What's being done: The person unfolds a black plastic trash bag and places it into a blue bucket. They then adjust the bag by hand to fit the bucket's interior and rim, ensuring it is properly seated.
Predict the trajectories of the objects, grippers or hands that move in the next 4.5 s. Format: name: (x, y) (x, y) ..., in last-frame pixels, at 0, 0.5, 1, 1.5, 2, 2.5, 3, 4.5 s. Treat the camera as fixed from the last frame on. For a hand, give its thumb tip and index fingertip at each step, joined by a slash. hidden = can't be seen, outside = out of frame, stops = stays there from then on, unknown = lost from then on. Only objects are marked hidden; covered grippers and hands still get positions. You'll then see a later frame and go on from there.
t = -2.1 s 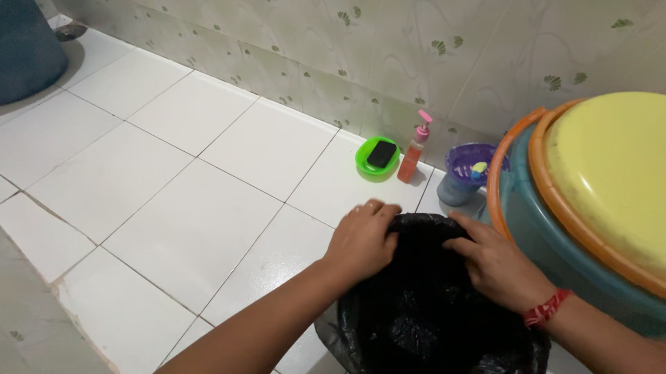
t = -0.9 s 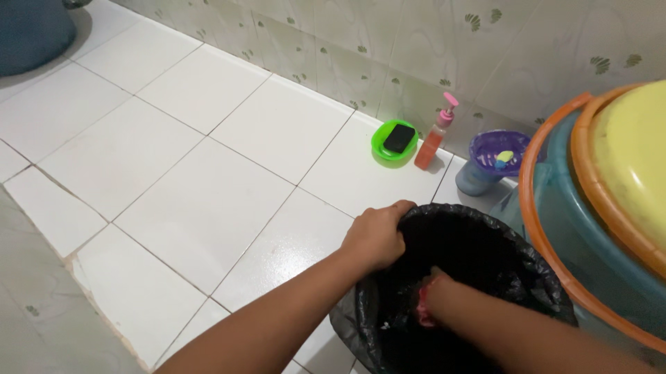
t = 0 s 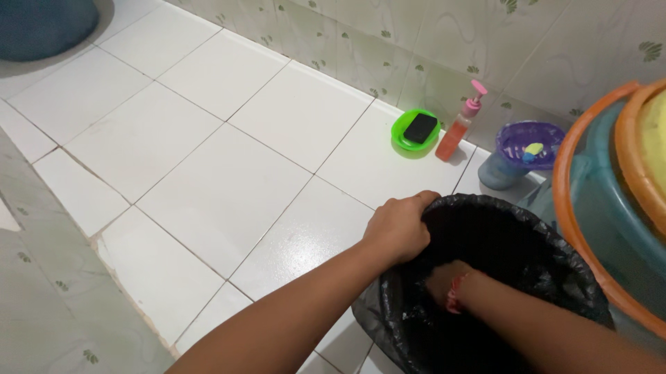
black plastic trash bag: (487, 291) (487, 292) (490, 292) (492, 291) (499, 289) (505, 284) (504, 287) (461, 289)
blue bucket: (491, 296) (493, 299) (496, 300) (496, 299) (498, 297) (497, 290) (497, 293) (477, 297)
left hand: (419, 225)/(436, 197) (421, 224)/(440, 197) (422, 227)/(440, 197) (422, 226)/(441, 194) (425, 227)/(444, 195) (425, 227)/(442, 197) (425, 226)/(442, 197) (482, 309)/(491, 295)
right hand: (455, 309)/(452, 305) (418, 288)/(417, 281) (405, 294)/(402, 286) (400, 301)/(395, 291) (414, 300)/(410, 292) (407, 301)/(402, 292) (416, 308)/(410, 298) (545, 311)/(528, 275)

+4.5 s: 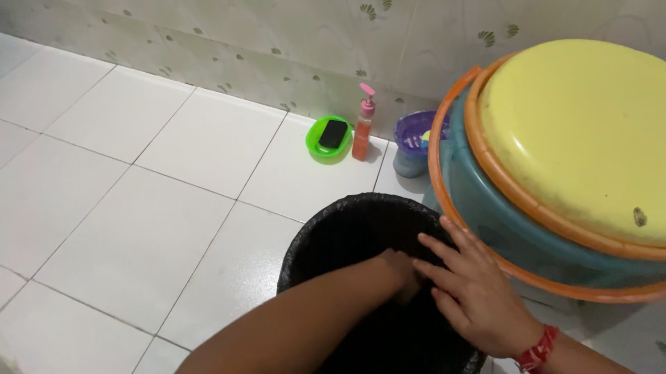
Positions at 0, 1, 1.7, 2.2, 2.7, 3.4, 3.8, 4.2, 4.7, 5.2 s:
black plastic trash bag: (380, 286) (366, 282) (358, 258) (352, 265) (354, 265) (351, 263) (357, 254) (350, 270) (344, 242) (343, 241)
blue bucket: (380, 293) (366, 290) (357, 262) (350, 267) (354, 269) (351, 267) (356, 259) (352, 272) (345, 249) (343, 247)
left hand: (409, 297)/(417, 281) (376, 305)/(391, 272) (386, 302)/(386, 288) (440, 280)/(420, 261) (442, 334)/(409, 263) (433, 263)/(410, 254) (396, 305)/(398, 304) (424, 295)/(402, 292) (363, 329)/(365, 320) (353, 323)/(352, 322)
right hand: (436, 291)/(417, 263) (445, 298)/(446, 260) (421, 236)/(409, 206) (428, 235)/(430, 208) (458, 236)/(430, 237) (427, 265)/(413, 268) (419, 268)/(410, 264) (460, 261)/(452, 247) (397, 318)/(390, 294) (406, 313)/(393, 304)

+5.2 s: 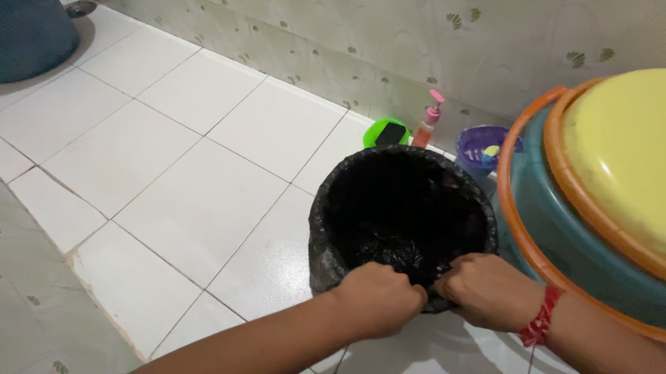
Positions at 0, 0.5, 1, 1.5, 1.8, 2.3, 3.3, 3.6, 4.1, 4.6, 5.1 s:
black plastic trash bag: (402, 229) (403, 231) (419, 228) (420, 223) (428, 239) (439, 267) (457, 268) (459, 274) (458, 279) stops
blue bucket: (402, 235) (405, 237) (419, 234) (418, 229) (424, 247) (431, 295) (437, 293) (439, 299) stops
left hand: (403, 306)/(401, 306) (372, 281)/(357, 283) (353, 222)/(326, 168) (343, 227)/(333, 185) (349, 225)/(340, 189) (354, 256)/(357, 216) (366, 255)/(383, 200) (367, 256)/(382, 201) (364, 262)/(381, 206) (365, 260)/(384, 205) (372, 264)/(390, 207)
right hand: (457, 309)/(443, 299) (460, 306)/(445, 298) (444, 302)/(443, 300) (441, 289)/(446, 287) (410, 268)/(411, 275) (394, 250)/(397, 250) (397, 283)/(393, 271) (392, 291)/(387, 278) (389, 293)/(383, 277) (386, 288)/(379, 270) (371, 276)/(366, 256)

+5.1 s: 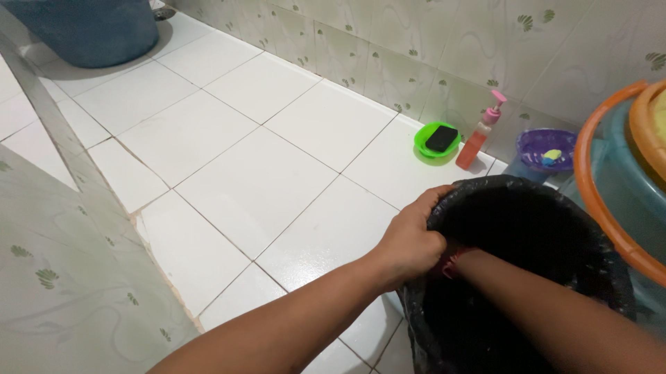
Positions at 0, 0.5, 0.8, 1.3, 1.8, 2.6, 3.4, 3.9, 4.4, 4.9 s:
black plastic trash bag: (517, 276) (517, 278) (514, 273) (518, 269) (524, 274) (518, 270) (497, 269) (527, 282) (521, 284) (517, 283)
blue bucket: (510, 285) (510, 287) (506, 283) (510, 279) (516, 284) (509, 280) (492, 278) (519, 294) (513, 296) (511, 294)
left hand: (438, 241)/(458, 189) (434, 238)/(451, 189) (429, 234)/(449, 184) (432, 238)/(448, 186) (436, 239)/(454, 188) (428, 231)/(447, 181) (405, 225)/(417, 179) (432, 248)/(452, 193) (424, 243)/(440, 192) (418, 241)/(433, 193)
right hand: (417, 273)/(410, 253) (424, 263)/(418, 252) (430, 268)/(424, 259) (439, 273)/(434, 267) (433, 270)/(431, 264) (425, 269)/(426, 265) (417, 280)/(404, 277) (423, 280)/(412, 286) (433, 299)/(427, 290) (535, 341)/(507, 307)

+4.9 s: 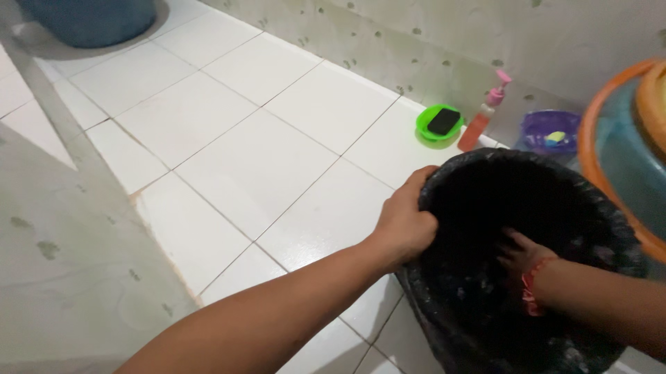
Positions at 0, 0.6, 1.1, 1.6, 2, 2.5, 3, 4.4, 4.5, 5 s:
black plastic trash bag: (518, 260) (516, 253) (514, 237) (504, 227) (501, 226) (499, 237) (483, 255) (493, 241) (494, 237) (498, 254)
blue bucket: (514, 268) (515, 260) (514, 242) (499, 232) (495, 235) (495, 244) (483, 262) (489, 251) (490, 247) (495, 260)
left hand: (422, 217)/(438, 170) (423, 217)/(442, 168) (421, 218)/(435, 168) (415, 209)/(423, 169) (412, 207)/(413, 171) (425, 178)/(398, 152) (400, 188)/(404, 149) (404, 199)/(405, 183) (404, 200)/(407, 182) (439, 192)/(425, 147)
right hand: (533, 316)/(506, 286) (509, 274)/(484, 236) (503, 249)/(473, 224) (465, 180)/(442, 135) (491, 168)/(497, 139) (491, 180)/(496, 163) (423, 181)/(417, 163) (529, 197)/(530, 182) (527, 187)/(529, 168) (487, 181)/(466, 160)

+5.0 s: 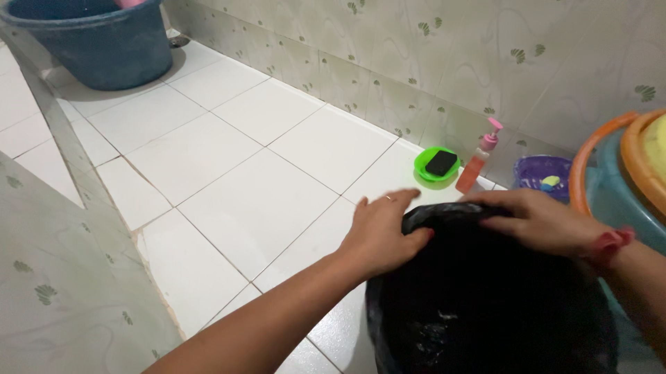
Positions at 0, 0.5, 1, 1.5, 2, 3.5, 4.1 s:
black plastic trash bag: (489, 296) (479, 293) (464, 288) (458, 273) (455, 273) (467, 267) (467, 249)
blue bucket: (487, 302) (477, 299) (464, 295) (455, 280) (452, 279) (460, 283) (462, 265)
left hand: (430, 232)/(417, 189) (402, 230)/(419, 208) (386, 233)/(400, 211) (378, 226)/(388, 206) (387, 227)/(380, 206) (426, 335)/(420, 318) (415, 288)/(368, 259)
right hand: (478, 223)/(458, 202) (472, 228)/(460, 222) (537, 210)/(523, 231) (531, 226)/(510, 247) (533, 238)/(517, 240) (529, 246)/(515, 230) (535, 251)/(541, 219)

